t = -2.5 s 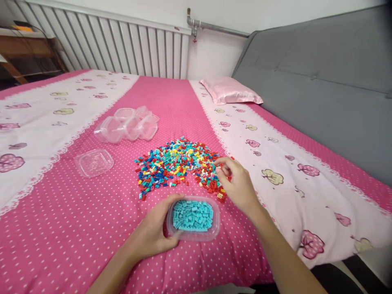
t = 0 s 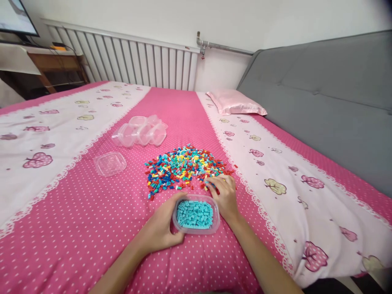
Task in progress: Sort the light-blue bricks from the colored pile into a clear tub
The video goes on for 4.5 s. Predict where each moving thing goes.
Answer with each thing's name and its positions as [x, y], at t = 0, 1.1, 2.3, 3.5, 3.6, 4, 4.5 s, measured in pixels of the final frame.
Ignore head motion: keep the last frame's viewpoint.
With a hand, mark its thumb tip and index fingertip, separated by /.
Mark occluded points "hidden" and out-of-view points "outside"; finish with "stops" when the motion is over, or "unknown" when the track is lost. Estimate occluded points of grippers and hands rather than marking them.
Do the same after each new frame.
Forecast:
right hand: [209, 182]/[205, 182] [193, 210]/[194, 216] [193, 210]/[194, 214] [195, 209]/[198, 214] stops

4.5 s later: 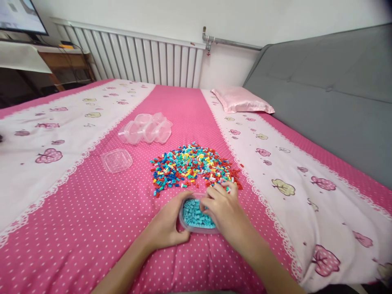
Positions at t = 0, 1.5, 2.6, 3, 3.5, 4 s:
left hand: [185, 230]/[192, 195] [181, 229]/[187, 195] [177, 218]/[184, 192] [179, 219]/[185, 192] [181, 219]/[186, 191] [186, 223]/[189, 193]
right hand: [202, 208]/[203, 211] [237, 176]/[228, 180] [251, 173]/[243, 172] [250, 174]/[242, 172] [250, 175]/[242, 173] [245, 176]/[241, 174]

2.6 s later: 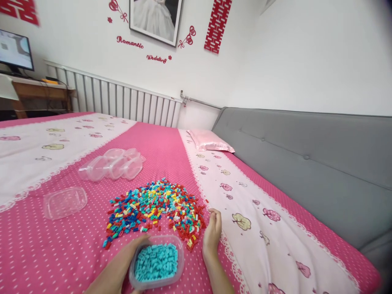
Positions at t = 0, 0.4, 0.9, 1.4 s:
left hand: [131, 282]/[145, 240] [133, 282]/[145, 241] [135, 283]/[146, 239] [140, 287]/[149, 240]

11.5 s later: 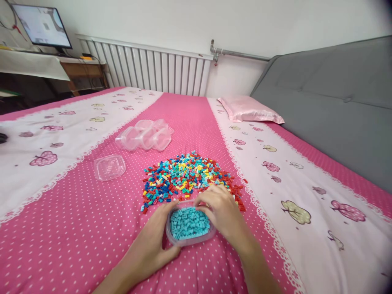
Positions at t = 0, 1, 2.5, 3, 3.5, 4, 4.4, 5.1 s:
right hand: [195, 209]/[195, 208] [197, 209]/[197, 206] [233, 168]/[231, 169] [230, 172]/[229, 173] [230, 173]/[226, 171] [233, 172]/[229, 168] [233, 174]/[230, 171] [232, 176]/[229, 173]

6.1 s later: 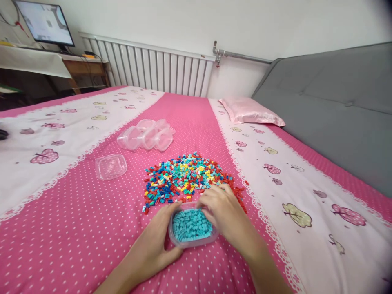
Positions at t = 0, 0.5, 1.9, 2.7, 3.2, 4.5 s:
clear tub of light-blue bricks: [192, 225] [192, 225] [193, 225] [197, 205] stops
left hand: [177, 241]/[180, 206] [177, 240]/[180, 206] [177, 240]/[179, 206] [192, 204]/[186, 170] [181, 161]/[180, 162] [199, 179]/[199, 174]
right hand: [202, 208]/[200, 212] [201, 204]/[200, 212] [199, 209]/[201, 214] [234, 161]/[228, 163] [234, 163]/[229, 160] [201, 181]/[199, 177]

